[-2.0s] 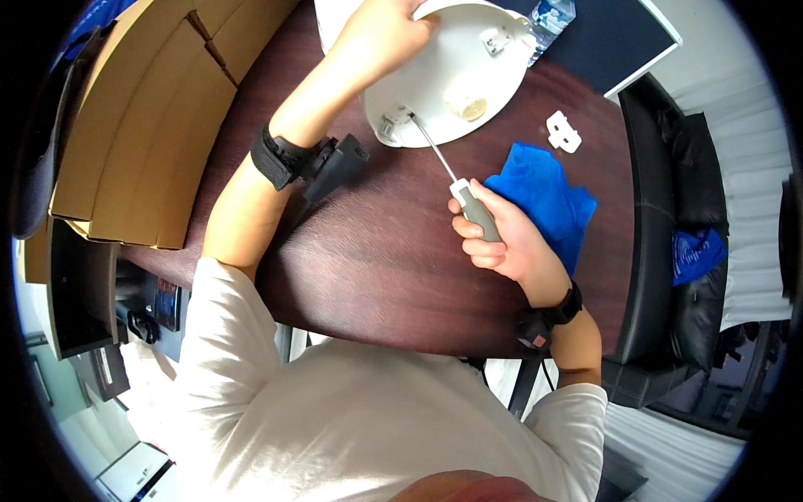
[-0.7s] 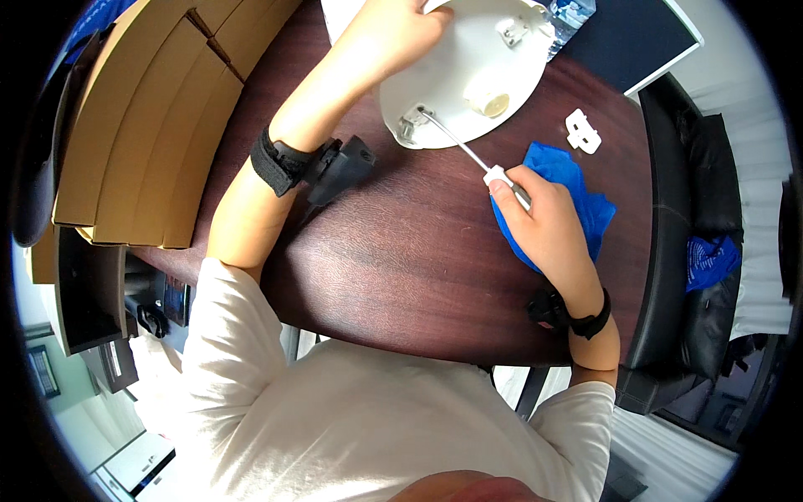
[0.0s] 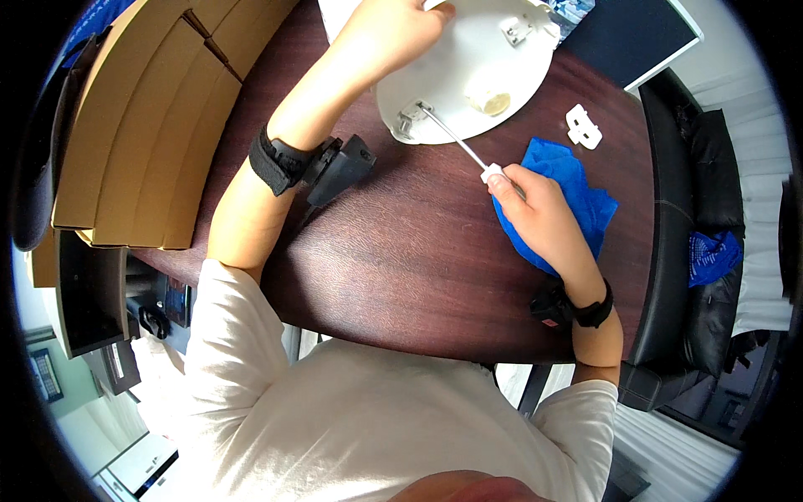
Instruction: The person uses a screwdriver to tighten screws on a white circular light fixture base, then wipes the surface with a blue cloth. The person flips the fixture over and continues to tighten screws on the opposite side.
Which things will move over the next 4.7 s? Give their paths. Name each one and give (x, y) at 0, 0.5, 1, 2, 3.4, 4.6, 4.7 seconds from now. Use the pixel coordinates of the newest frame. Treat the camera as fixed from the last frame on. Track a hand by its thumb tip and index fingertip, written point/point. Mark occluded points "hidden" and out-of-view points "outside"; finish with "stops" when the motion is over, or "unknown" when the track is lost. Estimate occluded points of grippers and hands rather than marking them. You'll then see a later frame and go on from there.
white round fixture base: (464, 65) (467, 64) (469, 62) (459, 64) (456, 50) (452, 77) (452, 82)
gray and white screwdriver: (491, 172) (484, 174) (478, 177) (494, 172) (474, 167) (489, 175) (491, 179)
left hand: (443, 7)/(449, 13) (451, 8)/(458, 11) (453, 8)/(453, 8) (437, 8)/outside (435, 6)/outside (440, 11)/(441, 11) (440, 13)/(441, 12)
right hand: (489, 177)/(500, 193) (484, 175)/(486, 203) (483, 176)/(476, 203) (493, 177)/(511, 200) (488, 157)/(473, 195) (490, 189)/(509, 196) (491, 192)/(510, 199)

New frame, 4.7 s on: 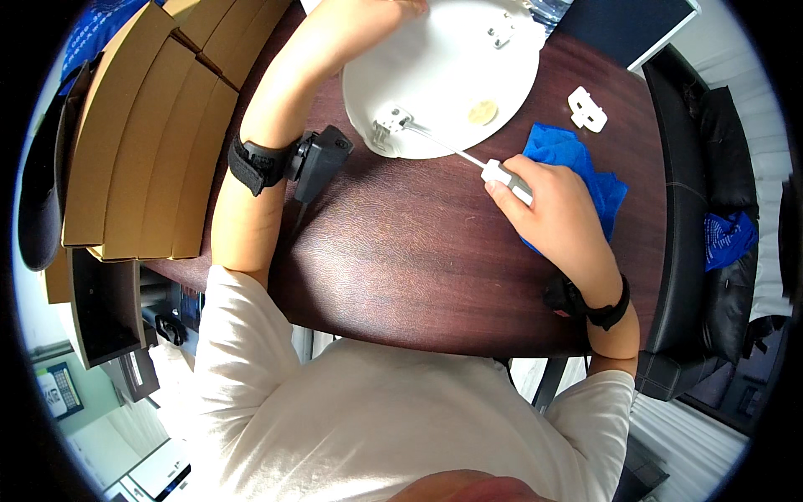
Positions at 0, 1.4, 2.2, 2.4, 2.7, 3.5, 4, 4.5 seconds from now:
gray and white screwdriver: (491, 169) (498, 175) (488, 184) (481, 198) (485, 201) (497, 189) (503, 179) (496, 182)
left hand: (421, 4)/(424, 3) (416, 7)/(418, 7) (429, 11)/(427, 6) (436, 11)/(430, 5) (425, 11)/(420, 4) (426, 8)/(423, 4) (430, 11)/(429, 2) (434, 9)/outside
right hand: (491, 183)/(512, 188) (500, 188)/(524, 195) (489, 191)/(495, 212) (493, 191)/(479, 224) (486, 210)/(484, 229) (492, 206)/(512, 200) (501, 195)/(522, 189) (493, 191)/(502, 201)

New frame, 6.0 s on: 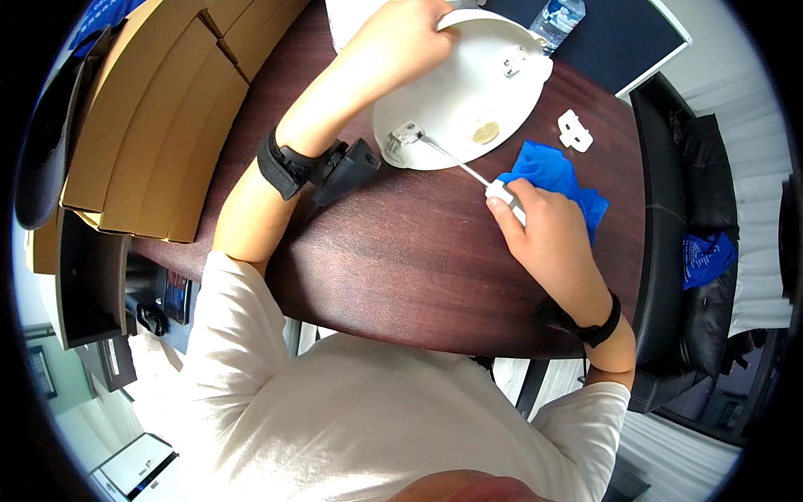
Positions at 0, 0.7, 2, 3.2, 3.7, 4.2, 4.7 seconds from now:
gray and white screwdriver: (494, 188) (469, 207) (488, 202) (462, 210) (485, 196) stops
right hand: (491, 199)/(513, 204) (481, 201)/(465, 230) (483, 211)/(499, 216) (473, 206)/(451, 235) (480, 205)/(493, 213) (482, 207)/(494, 216) (482, 209)/(495, 220)

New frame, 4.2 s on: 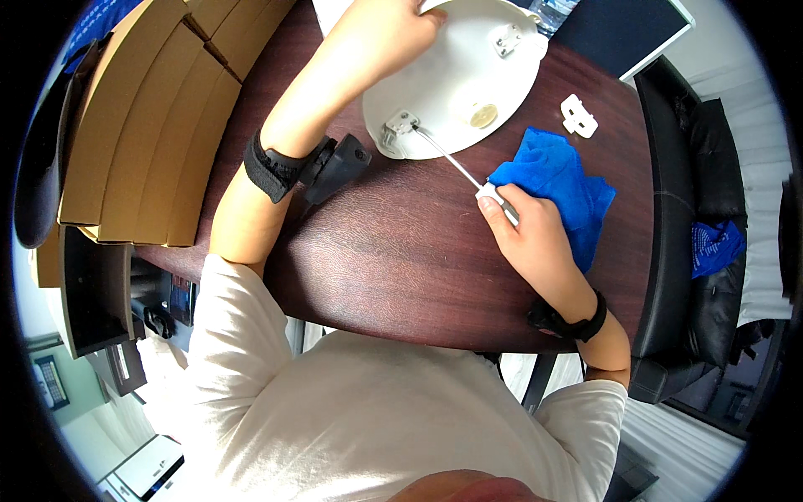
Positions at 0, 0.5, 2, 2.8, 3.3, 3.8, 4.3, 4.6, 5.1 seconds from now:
left hand: (435, 15)/(430, 7) (436, 15)/(434, 6) (450, 18)/(447, 7) (439, 18)/(438, 5) (450, 20)/(449, 7) (451, 16)/(450, 7) (442, 16)/(440, 5) stops
right hand: (482, 199)/(496, 208) (482, 201)/(497, 211) (489, 186)/(471, 220) (486, 193)/(502, 202) (491, 195)/(500, 207) (483, 188)/(487, 216) (492, 191)/(478, 226) (484, 206)/(500, 215) (486, 199)/(506, 200)

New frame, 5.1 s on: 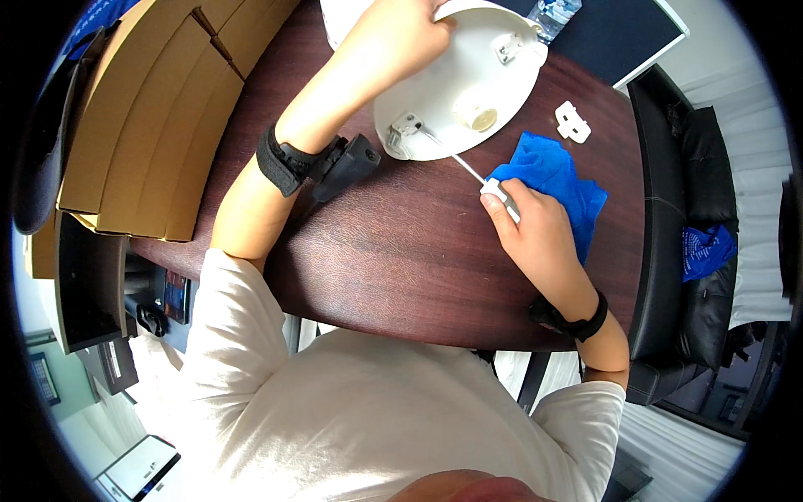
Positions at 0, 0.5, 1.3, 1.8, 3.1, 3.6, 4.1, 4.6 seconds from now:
white round fixture base: (458, 80) (458, 80) (463, 81) (465, 84) (456, 78) (460, 93) (482, 98) (468, 100)
gray and white screwdriver: (489, 186) (491, 184) (487, 183) (489, 183) (466, 192) (568, 182) (628, 124) (553, 29)
left hand: (446, 22)/(442, 10) (445, 21)/(442, 9) (455, 21)/(464, 17) (457, 32)/(474, 27) (446, 19)/(459, 14) (439, 34)/(452, 22) (448, 57)/(495, 21) (457, 50)/(483, 27)
right hand: (485, 198)/(503, 200) (485, 196)/(503, 198) (482, 190)/(499, 197) (482, 191)/(504, 202) (479, 181)/(463, 217) (567, 193)/(572, 195) (604, 133)/(601, 133) (521, 60)/(537, 43)

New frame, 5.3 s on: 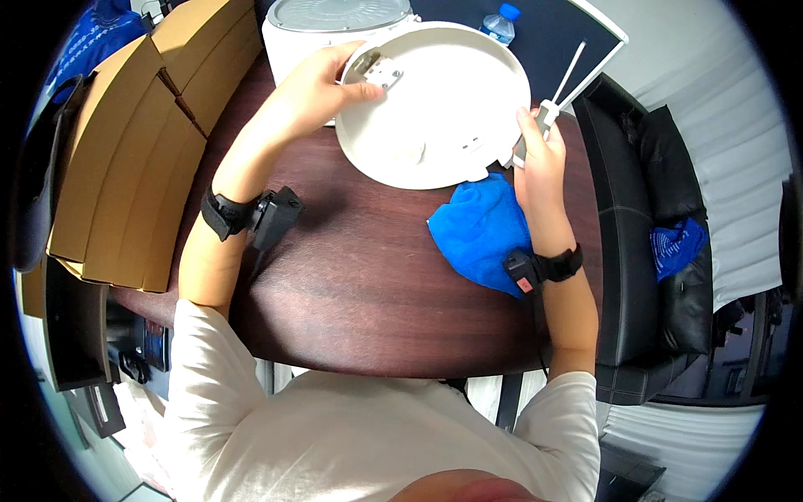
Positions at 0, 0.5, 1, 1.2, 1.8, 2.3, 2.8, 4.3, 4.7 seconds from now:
white round fixture base: (433, 105) (343, 140) (361, 162) (363, 167) (381, 180) (383, 177) (387, 169) (382, 141) (381, 136)
gray and white screwdriver: (548, 109) (461, 239) (451, 267) (449, 266) (476, 271) (485, 273) (488, 272) (458, 251) (445, 254)
left hand: (384, 95)/(386, 63) (335, 86)/(355, 60) (360, 83)/(359, 85) (364, 85)/(360, 88) (356, 128)/(337, 110) (335, 131)/(330, 127) (348, 124)/(339, 112) (361, 102)/(353, 59) (362, 101)/(351, 60)
right hand: (522, 112)/(526, 114) (452, 256)/(465, 253) (446, 281)/(462, 277) (443, 278)/(461, 277) (470, 282)/(488, 282) (479, 285)/(496, 285) (482, 283)/(498, 283) (446, 263)/(469, 269) (440, 255)/(443, 274)

